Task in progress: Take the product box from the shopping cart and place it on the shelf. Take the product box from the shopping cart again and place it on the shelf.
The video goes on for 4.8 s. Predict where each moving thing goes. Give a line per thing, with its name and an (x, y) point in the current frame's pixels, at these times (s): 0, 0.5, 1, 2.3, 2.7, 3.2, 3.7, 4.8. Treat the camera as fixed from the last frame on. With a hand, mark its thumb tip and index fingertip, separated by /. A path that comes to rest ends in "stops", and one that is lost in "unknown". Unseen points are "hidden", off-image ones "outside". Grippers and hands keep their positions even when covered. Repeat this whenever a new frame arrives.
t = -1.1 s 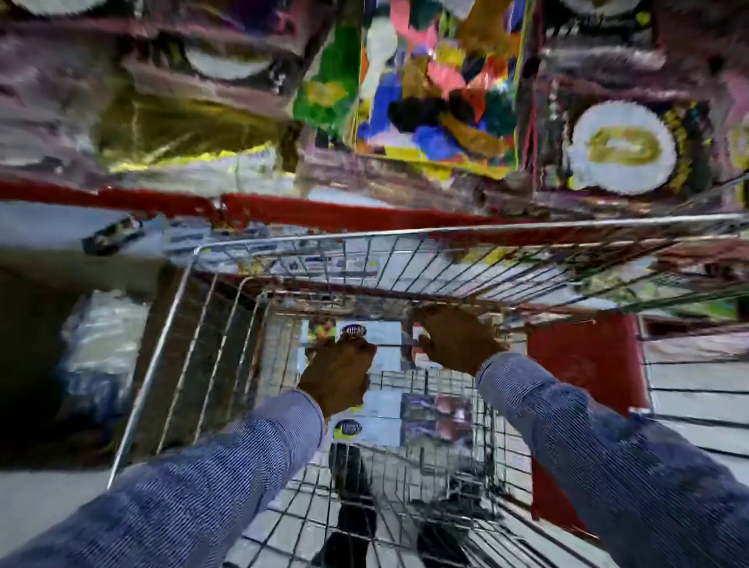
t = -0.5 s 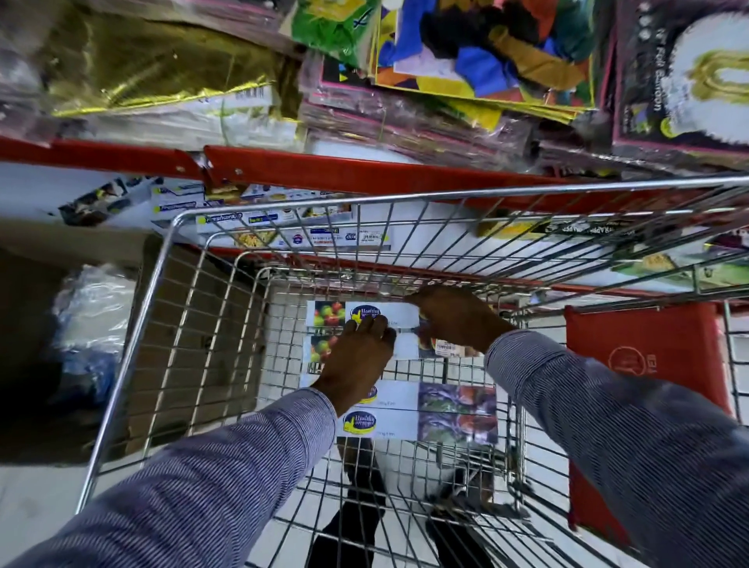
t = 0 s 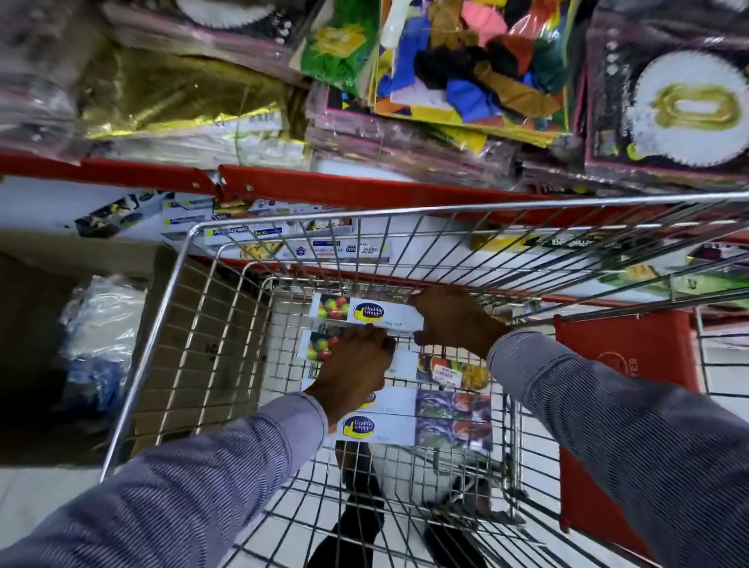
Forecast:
light blue cling film box with fruit pictures: (398, 316) (459, 194) hidden hidden hidden hidden hidden hidden
light blue cling film box with fruit pictures: (394, 363) (468, 356) hidden hidden hidden hidden hidden hidden
left hand: (365, 377)/(377, 344) (443, 385)/(449, 297) unknown
right hand: (414, 337)/(414, 305) (539, 235)/(546, 189) unknown

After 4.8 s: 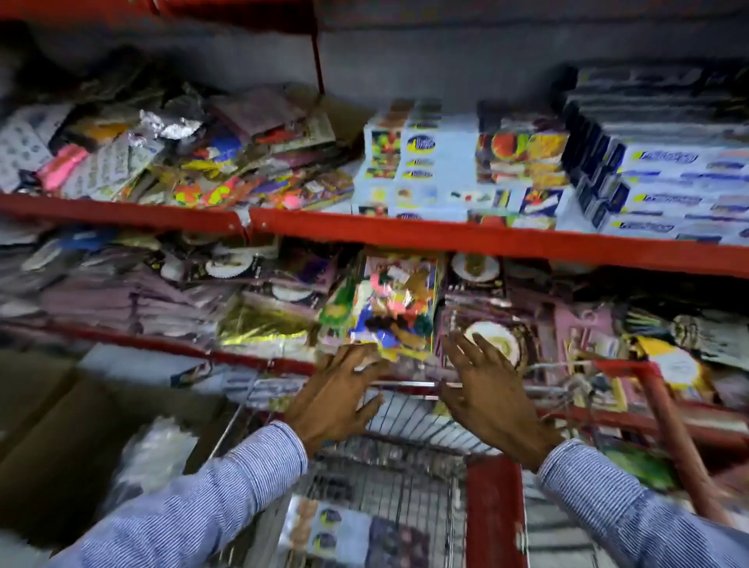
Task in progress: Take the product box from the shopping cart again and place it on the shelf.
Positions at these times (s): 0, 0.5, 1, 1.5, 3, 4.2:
light blue wrap box with vegetable pictures: (357, 523) (357, 523) (357, 523) (367, 508) (456, 186) (462, 127)
light blue wrap box with vegetable pictures: (352, 548) (352, 548) (352, 548) (349, 548) (450, 276) (449, 161)
left hand: (380, 399)/(387, 365) (335, 525)/(340, 510) outside/(333, 557) (331, 546)/(341, 532) (400, 289)/(406, 251) (424, 161)/(434, 132)
right hand: (439, 379)/(445, 339) (401, 500)/(400, 466) (366, 531)/(368, 501) (383, 525)/(379, 496) (489, 195)/(513, 184) (492, 130)/(486, 129)

